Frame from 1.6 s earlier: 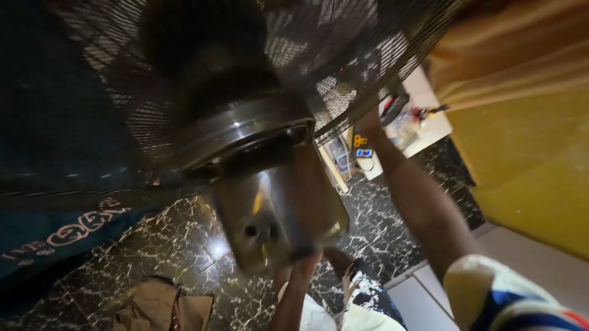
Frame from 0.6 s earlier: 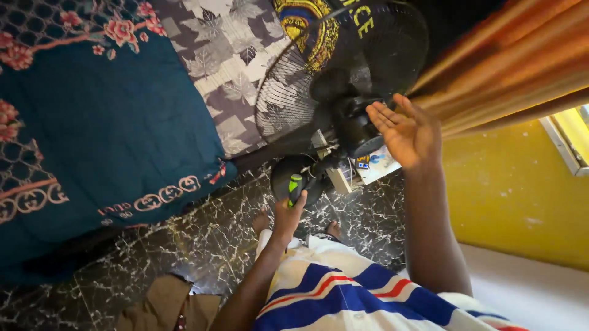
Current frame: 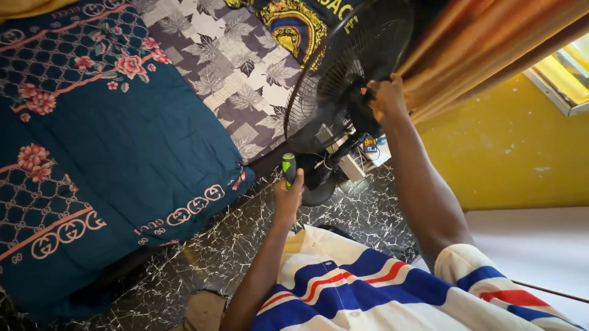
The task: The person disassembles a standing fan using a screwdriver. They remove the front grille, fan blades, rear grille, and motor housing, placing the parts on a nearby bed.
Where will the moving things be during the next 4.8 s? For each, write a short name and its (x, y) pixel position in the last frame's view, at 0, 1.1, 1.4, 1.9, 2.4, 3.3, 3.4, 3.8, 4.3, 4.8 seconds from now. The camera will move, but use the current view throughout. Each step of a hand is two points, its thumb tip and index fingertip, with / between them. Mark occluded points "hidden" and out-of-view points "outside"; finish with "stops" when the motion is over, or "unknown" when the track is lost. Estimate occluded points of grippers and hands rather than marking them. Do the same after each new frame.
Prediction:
black standing fan: (354, 103) (348, 186) (350, 218) (347, 250) (374, 269) (385, 272) (390, 271) (381, 260) (377, 261) (352, 311)
green and black screwdriver: (289, 172) (244, 267) (279, 282) (308, 316) (319, 324) outside outside outside outside outside
round front wire grille: (327, 74) (334, 185) (344, 230) (345, 269) (377, 278) (395, 291) (398, 290) (403, 277) (351, 303) outside
left hand: (301, 172)/(300, 187) (260, 268)/(259, 280) (294, 286)/(291, 294) (316, 329)/(312, 330) outside/(312, 330) (414, 274)/(431, 264) (416, 276)/(437, 264) (462, 297)/(463, 278) outside outside
right hand: (377, 86)/(390, 73) (383, 157)/(374, 143) (374, 193)/(363, 180) (384, 246)/(367, 225) outside/(373, 314) outside outside outside outside outside

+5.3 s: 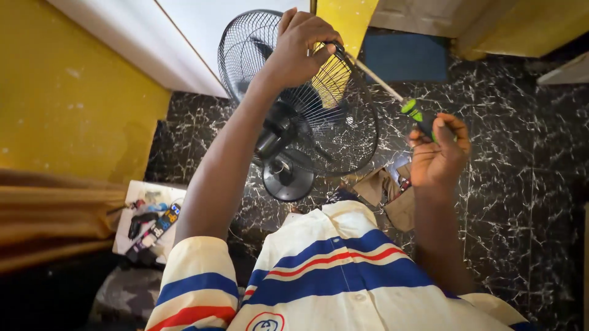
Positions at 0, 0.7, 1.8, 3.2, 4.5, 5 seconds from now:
black standing fan: (285, 120) (291, 130) (292, 123) (285, 130) (289, 128) (291, 127)
green and black screwdriver: (411, 109) (405, 115) (395, 111) (394, 120) (398, 123) (396, 126)
round front wire grille: (322, 101) (326, 113) (326, 106) (319, 114) (323, 114) (325, 115)
left hand: (334, 48)/(336, 42) (340, 65)/(341, 62) (337, 60)/(339, 58) (333, 67)/(335, 65) (338, 75)/(341, 65) (341, 76)/(343, 66)
right hand: (440, 123)/(444, 119) (431, 126)/(428, 124) (400, 124)/(395, 128) (409, 142)/(417, 133) (431, 140)/(423, 129) (431, 143)/(424, 132)

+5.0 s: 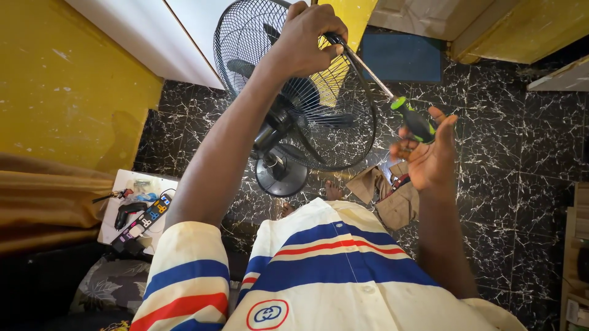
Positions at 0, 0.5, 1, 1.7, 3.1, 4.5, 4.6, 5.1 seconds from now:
black standing fan: (283, 113) (283, 113) (284, 112) (281, 113) (273, 95) (250, 122) (254, 121) (254, 113)
green and black screwdriver: (401, 106) (399, 108) (409, 105) (443, 105) (375, 60) (337, 90) (343, 92) (352, 101)
round front wire grille: (320, 97) (320, 94) (321, 93) (319, 94) (308, 82) (301, 81) (308, 80) (313, 89)
five-blade fan propeller: (296, 99) (296, 98) (298, 96) (295, 98) (291, 87) hidden hidden hidden
left hand: (338, 51)/(340, 39) (338, 50)/(341, 39) (342, 51)/(345, 38) (339, 52)/(342, 37) (223, 83)/(215, 81) (332, 118)/(295, 90) (318, 113)/(285, 87) (308, 113)/(286, 93)
right hand: (441, 126)/(431, 111) (423, 132)/(433, 109) (424, 129)/(453, 104) (477, 117)/(495, 106) (339, 66)/(338, 61) (309, 92)/(309, 86) (314, 93)/(310, 89) (319, 96)/(319, 94)

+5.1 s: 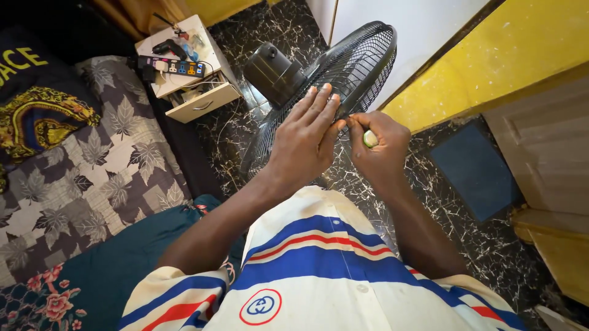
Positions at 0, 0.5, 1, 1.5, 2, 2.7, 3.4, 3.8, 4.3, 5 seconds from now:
black standing fan: (299, 90) (299, 96) (289, 105) (327, 69) (327, 69) (327, 69) (270, 120) (283, 102) (283, 102) (282, 76)
green and black screwdriver: (370, 139) (403, 174) (400, 183) (333, 195) (236, 251) (306, 240) (399, 211) (363, 160) (282, 170) (286, 138)
round front wire grille: (345, 115) (383, 179) (378, 180) (309, 203) (143, 297) (129, 291) stops
left hand: (335, 121)/(332, 96) (313, 122)/(326, 91) (327, 116)/(336, 83) (291, 250)/(257, 208) (180, 310)/(170, 298) (208, 264)/(205, 261) (235, 148)/(230, 124) (330, 189)/(310, 170) (287, 170)/(278, 161) (298, 134)/(282, 120)
right hand: (350, 118)/(351, 117) (391, 162)/(394, 161) (393, 175)/(396, 173) (318, 192)/(319, 192) (223, 253)/(221, 243) (287, 234)/(295, 218) (437, 193)/(418, 197) (382, 138)/(381, 141) (303, 109)/(302, 110) (301, 99)/(303, 87)

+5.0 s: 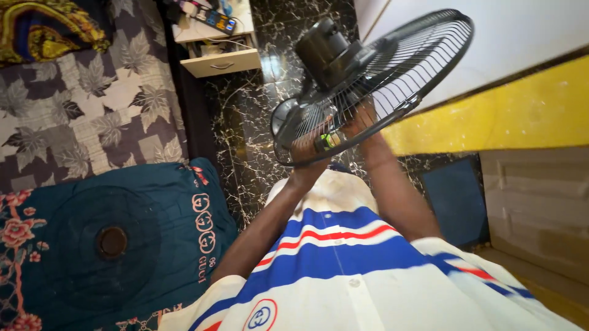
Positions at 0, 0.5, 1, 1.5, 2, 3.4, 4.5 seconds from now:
black standing fan: (350, 83) (354, 77) (344, 72) (331, 66) (324, 67) stops
green and black screwdriver: (326, 142) (331, 136) (316, 135) (310, 127) (305, 126) (309, 131) (307, 147)
five-blade fan propeller: (350, 115) (347, 106) (334, 101) (329, 99) (327, 93) (325, 94) (324, 102)
small black blade cap: hidden hidden hidden hidden hidden (348, 108) (377, 120)
left hand: (339, 141)/(327, 123) (341, 139)/(328, 120) (328, 134)/(318, 125) (318, 129)/(311, 123) (318, 123)/(310, 118) (321, 124)/(317, 120) (323, 132)/(325, 136)
right hand: (341, 101)/(347, 89) (359, 91)/(349, 95) (354, 93)/(348, 94) (356, 93)/(346, 102) (376, 85)/(347, 101) (365, 85)/(353, 90) (382, 114)/(375, 119)

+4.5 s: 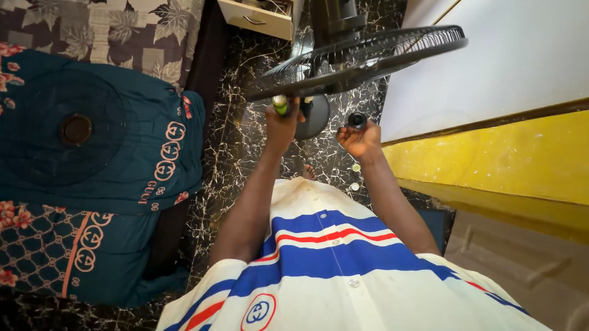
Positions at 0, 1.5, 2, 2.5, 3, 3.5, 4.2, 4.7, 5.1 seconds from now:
black standing fan: (345, 57) (345, 57) (345, 57) (345, 57) (345, 57) (345, 57) (295, 87) (296, 83) (291, 90)
green and black screwdriver: (282, 106) (72, 214) (93, 234) (78, 196) (130, 167) (211, 191) (230, 131) (239, 135) (235, 136)
five-blade fan propeller: (318, 85) (87, 165) (45, 130) stops
small black blade cap: (357, 120) (155, 162) hidden hidden hidden hidden hidden hidden hidden
left hand: (300, 97)/(301, 103) (62, 208)/(74, 204) (87, 221)/(93, 221) (72, 184)/(82, 186) (138, 170)/(135, 160) (226, 190)/(219, 172) (236, 122)/(226, 92) (239, 121)/(232, 93) (240, 127)/(232, 96)
right hand: (364, 117)/(356, 118) (149, 154)/(153, 161) (65, 161)/(79, 164) (141, 166)/(151, 171) (310, 108)/(305, 108) (309, 87)/(307, 90) (318, 80)/(314, 76) (316, 72)/(323, 73) (321, 86)/(329, 82)

